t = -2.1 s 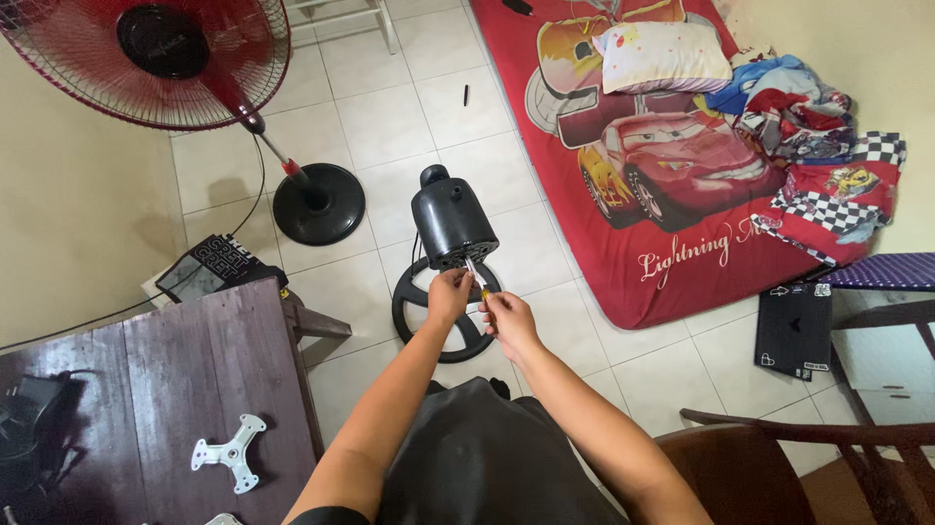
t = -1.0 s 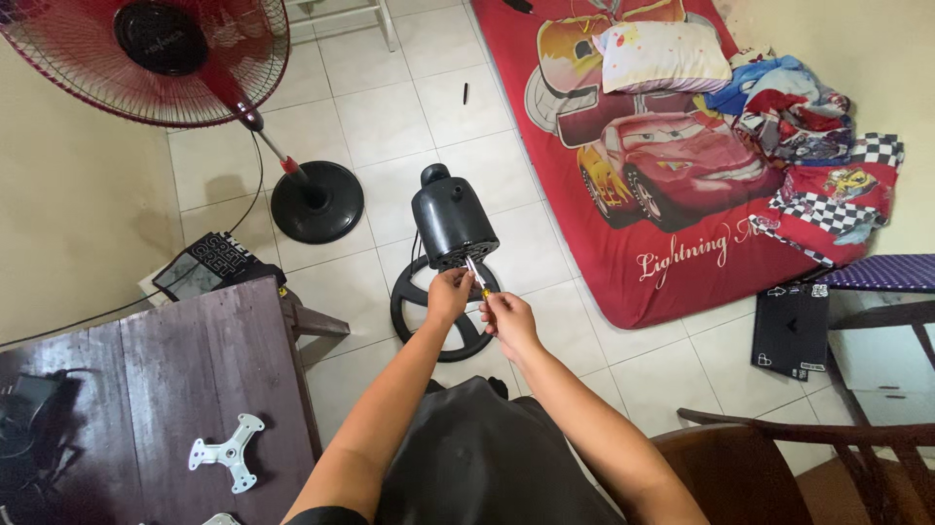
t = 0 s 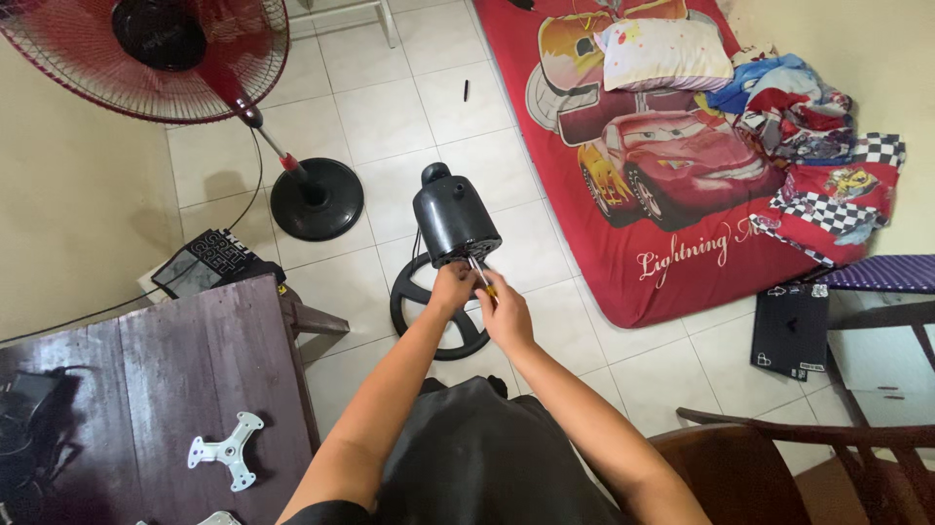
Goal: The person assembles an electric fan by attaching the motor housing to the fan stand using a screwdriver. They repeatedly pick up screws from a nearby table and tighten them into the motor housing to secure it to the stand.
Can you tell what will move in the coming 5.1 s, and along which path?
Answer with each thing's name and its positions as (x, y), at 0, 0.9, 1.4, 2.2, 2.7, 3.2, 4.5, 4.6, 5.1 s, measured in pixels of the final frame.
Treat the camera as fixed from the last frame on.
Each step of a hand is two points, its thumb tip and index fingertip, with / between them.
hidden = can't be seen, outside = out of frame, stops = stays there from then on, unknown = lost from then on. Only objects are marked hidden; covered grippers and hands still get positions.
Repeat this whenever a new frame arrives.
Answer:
yellow-handled screwdriver: (488, 287) (487, 279) (495, 285) (429, 418) outside outside (422, 489) (444, 474) (474, 432)
small silver screw: hidden hidden hidden hidden hidden hidden outside (437, 515) (446, 423)
left hand: (475, 271)/(476, 272) (481, 278)/(478, 283) (485, 283)/(480, 292) (389, 443)/(386, 440) outside outside outside (440, 523)/(434, 517) (445, 428)/(444, 425)
right hand: (482, 292)/(487, 275) (486, 284)/(484, 276) (495, 292)/(493, 283) (436, 424)/(426, 414) outside outside (426, 506)/(429, 504) (444, 491)/(447, 490) (479, 446)/(477, 444)

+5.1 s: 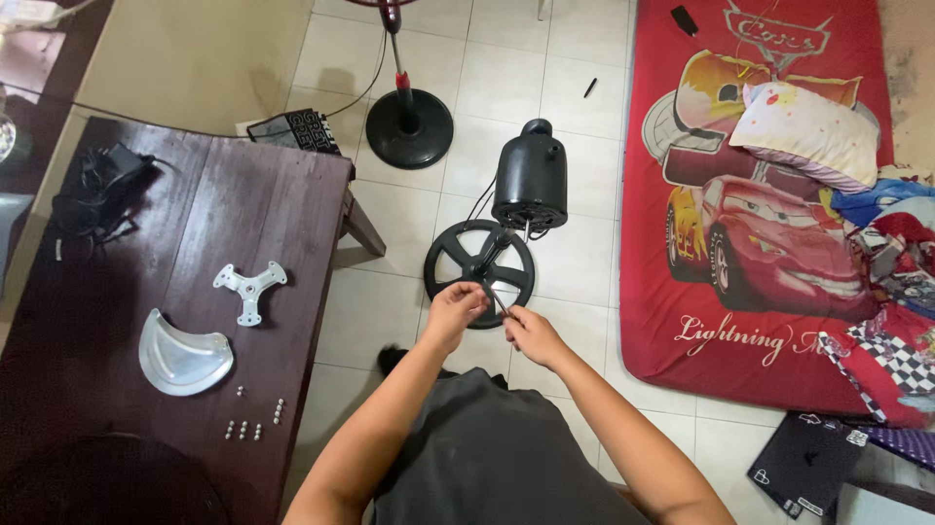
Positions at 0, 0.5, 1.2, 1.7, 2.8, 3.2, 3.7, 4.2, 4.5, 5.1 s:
yellow-handled screwdriver: (504, 309) (500, 296) (494, 284) (508, 285) (512, 255) stops
small silver screw: (484, 290) (490, 256) (490, 252) (508, 257) hidden hidden hidden hidden hidden hidden
left hand: (481, 294)/(481, 292) (484, 253)/(487, 257) (483, 247)/(486, 250) (504, 250)/(506, 253) (512, 232)/(516, 234) stops
right hand: (504, 321)/(501, 322) (495, 310)/(498, 301) (490, 295)/(492, 286) (500, 291)/(502, 291) (504, 260)/(508, 260) (503, 260)/(510, 259) (509, 261)/(506, 262) (515, 262)/(508, 264) (508, 267)/(516, 271) (508, 268)/(512, 271)

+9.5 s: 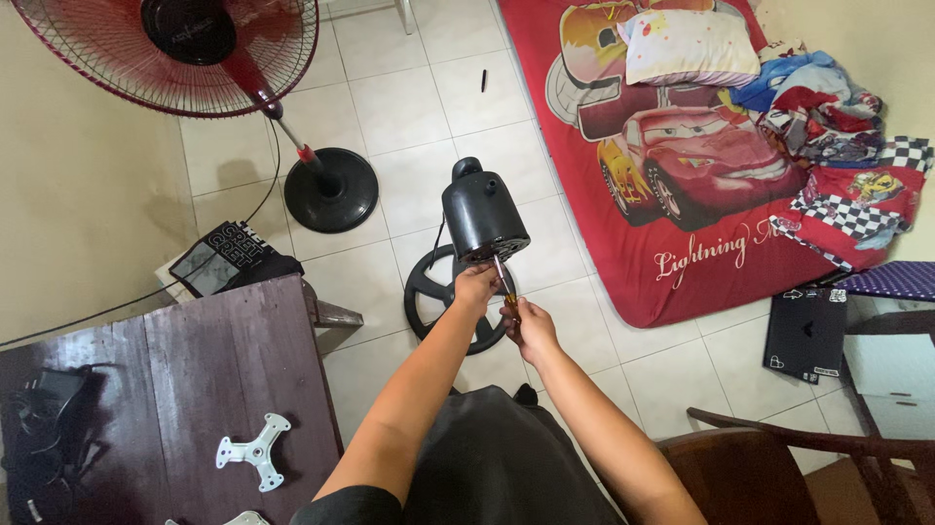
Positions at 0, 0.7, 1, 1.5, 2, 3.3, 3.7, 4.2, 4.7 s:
left hand: (497, 267)/(497, 264) (492, 267)/(492, 264) (488, 264)/(489, 264) (464, 277)/(469, 275) (477, 269)/(463, 206) (491, 263)/(504, 214) stops

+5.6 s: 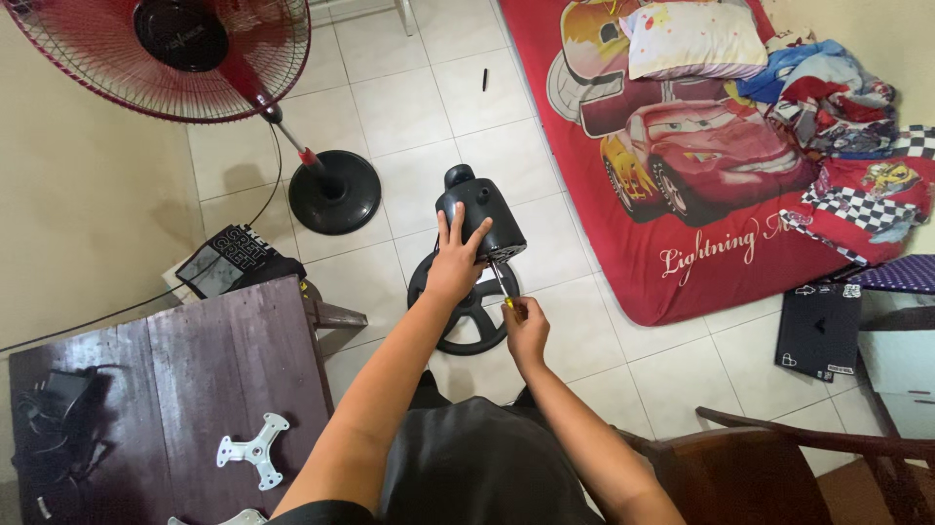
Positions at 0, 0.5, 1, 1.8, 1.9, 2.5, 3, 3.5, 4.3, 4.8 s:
yellow-handled screwdriver: (507, 298) (507, 299) (511, 301) (511, 294) (512, 293) (504, 298) (504, 289) (548, 286) (546, 244) (553, 239)
left hand: (479, 267)/(491, 222) (478, 268)/(492, 223) (477, 270)/(494, 225) (473, 271)/(492, 228) (473, 271)/(491, 227) (474, 268)/(490, 225) (476, 266)/(490, 225) (484, 277)/(481, 226) (488, 266)/(469, 230) (484, 267)/(451, 239)
right hand: (504, 304)/(513, 303) (514, 297)/(500, 304) (510, 308)/(515, 307) (506, 294)/(508, 293) (506, 293)/(506, 291) (506, 294)/(503, 297) (503, 288)/(495, 297) (531, 291)/(535, 294) (529, 255)/(525, 224) (531, 257)/(527, 232)

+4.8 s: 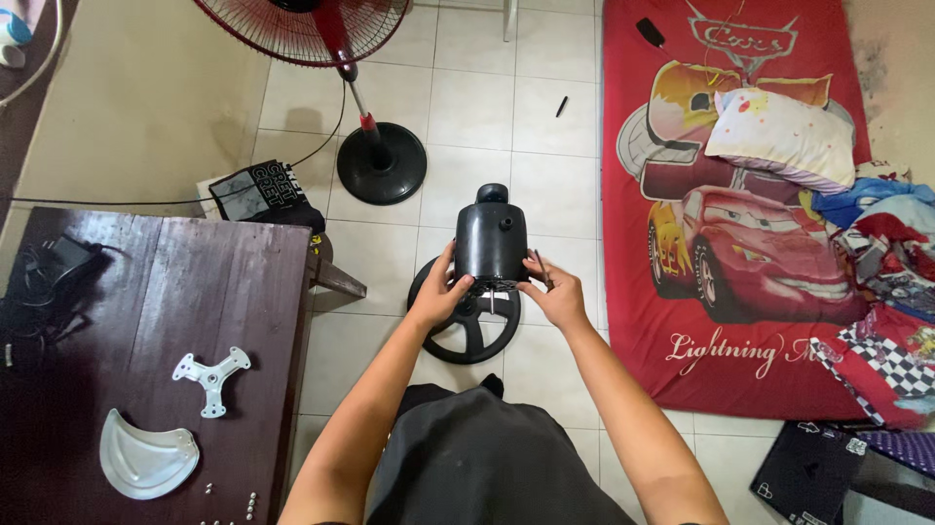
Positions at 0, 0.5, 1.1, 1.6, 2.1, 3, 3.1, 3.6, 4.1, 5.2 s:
left hand: (471, 278)/(452, 240) (470, 287)/(460, 243) (467, 282)/(460, 239) (467, 285)/(452, 236) (456, 286)/(456, 237) (478, 289)/(481, 249) (477, 289)/(478, 245) (480, 293)/(459, 232) (482, 288)/(462, 231) (479, 281)/(455, 239)
right hand: (519, 286)/(525, 262) (521, 287)/(528, 259) (518, 286)/(529, 263) (516, 288)/(529, 264) (530, 287)/(535, 251) (524, 291)/(529, 264) (522, 293)/(530, 265) (515, 293)/(531, 243) (517, 289)/(530, 254) (518, 285)/(531, 261)

